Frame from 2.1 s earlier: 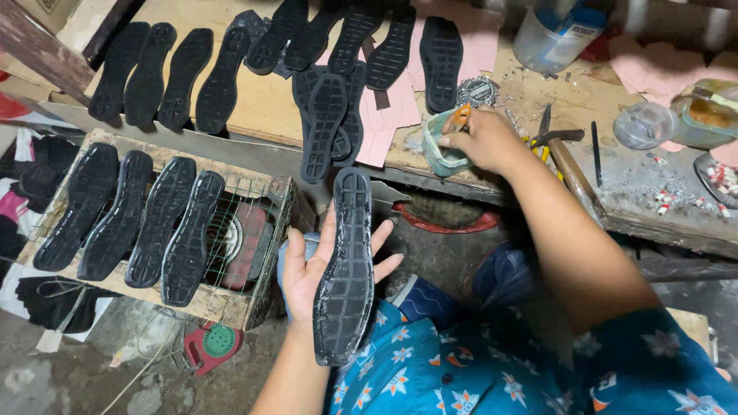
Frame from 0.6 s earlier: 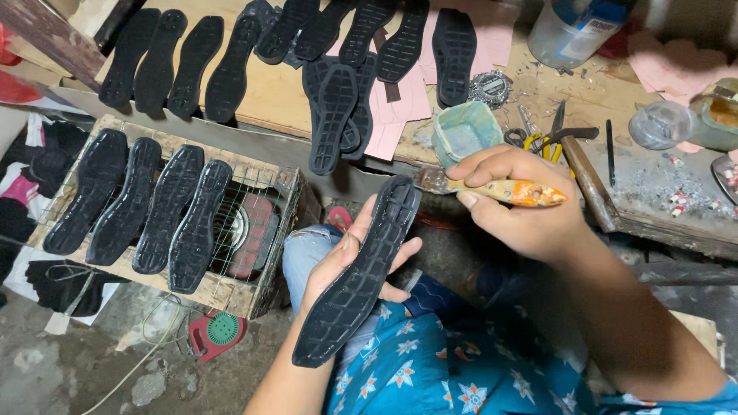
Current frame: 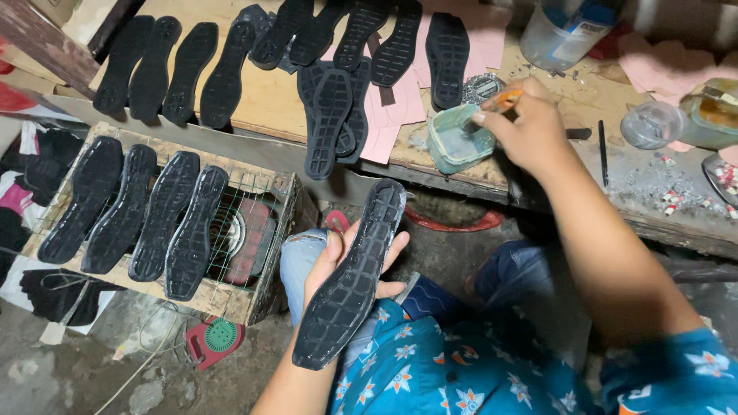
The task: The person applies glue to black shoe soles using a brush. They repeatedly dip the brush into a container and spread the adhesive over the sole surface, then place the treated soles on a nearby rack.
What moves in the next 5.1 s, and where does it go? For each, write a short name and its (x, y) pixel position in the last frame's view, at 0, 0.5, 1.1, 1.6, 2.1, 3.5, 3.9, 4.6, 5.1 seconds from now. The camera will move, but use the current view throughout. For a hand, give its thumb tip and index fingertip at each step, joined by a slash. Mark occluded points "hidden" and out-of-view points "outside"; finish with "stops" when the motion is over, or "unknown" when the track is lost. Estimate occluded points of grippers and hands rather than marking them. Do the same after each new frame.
black shoe sole: (352, 274) (349, 264) (358, 263) (364, 266) (373, 277) (357, 250) (373, 237) (383, 234) (374, 189)
glue brush with orange handle: (494, 107) (479, 125) (500, 133) (480, 220) (488, 182) (511, 122) (452, 221) (463, 189) (433, 274)
left hand: (326, 234)/(377, 209) (312, 236)/(360, 209) (330, 256)/(377, 206) (340, 267)/(382, 208) (350, 279)/(393, 211) (316, 245)/(368, 205) (334, 236)/(383, 186) (352, 243)/(394, 184) (331, 182)/(371, 133)
right hand: (474, 113)/(485, 103) (457, 133)/(463, 126) (492, 138)/(487, 134) (456, 231)/(464, 216) (467, 185)/(473, 174) (498, 126)/(502, 115) (445, 234)/(441, 215) (441, 201)/(445, 187) (409, 277)/(410, 266)

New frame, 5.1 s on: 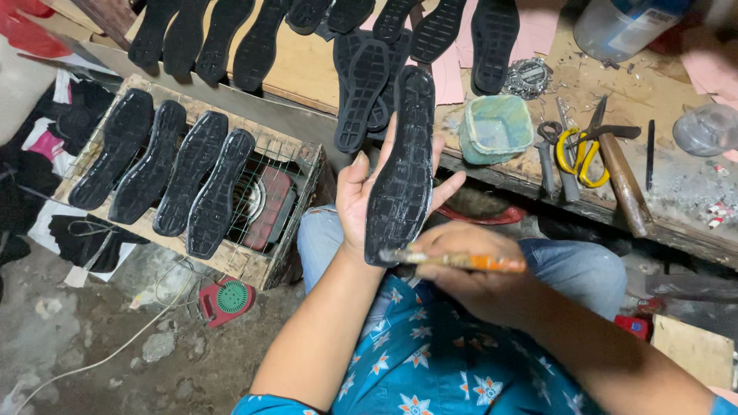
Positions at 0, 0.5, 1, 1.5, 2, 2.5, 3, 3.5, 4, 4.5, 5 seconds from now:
black shoe sole: (402, 168) (417, 170) (400, 145) (391, 127) (389, 136) (393, 125) (373, 134) (366, 165) (372, 178) (375, 179) (396, 180)
glue brush with orange handle: (453, 261) (462, 209) (439, 261) (426, 271) (438, 284) (431, 276) (453, 290) (537, 142) (495, 110) (548, 103) (502, 201)
left hand: (360, 156)/(405, 109) (370, 147)/(419, 117) (334, 128)/(389, 83) (315, 125)/(376, 71) (320, 124)/(376, 74) (315, 122)/(379, 68) (297, 130)/(359, 74) (298, 155)/(354, 107) (309, 162)/(367, 118) (312, 167)/(369, 120) (324, 170)/(389, 122)
right hand: (428, 261)/(431, 250) (429, 219)/(434, 203) (428, 275)/(428, 259) (421, 288)/(408, 270) (423, 291)/(416, 281) (424, 286)/(415, 277) (434, 288)/(430, 279) (509, 149)/(518, 138) (470, 126)/(481, 109) (525, 105)/(532, 92) (477, 214)/(480, 197)

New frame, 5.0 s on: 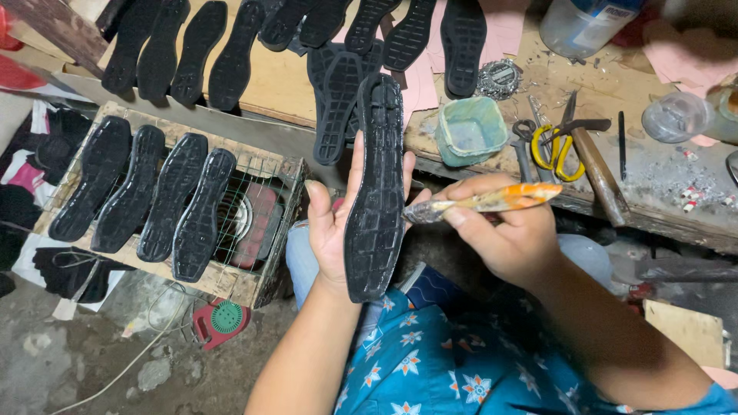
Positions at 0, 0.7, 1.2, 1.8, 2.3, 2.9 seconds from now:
black shoe sole: (376, 189) (373, 190) (387, 214) (387, 239) (386, 251) (391, 252)
glue brush with orange handle: (482, 202) (454, 276) (503, 201) (526, 164) (552, 154) (525, 148)
left hand: (303, 185)/(366, 132) (301, 182)/(360, 131) (329, 205)/(381, 154) (337, 222)/(396, 183) (332, 233)/(402, 197) (344, 233)/(409, 199)
right hand: (459, 216)/(461, 199) (431, 291)/(430, 272) (469, 205)/(475, 187) (495, 169)/(501, 155) (515, 163)/(523, 151) (493, 154)/(500, 137)

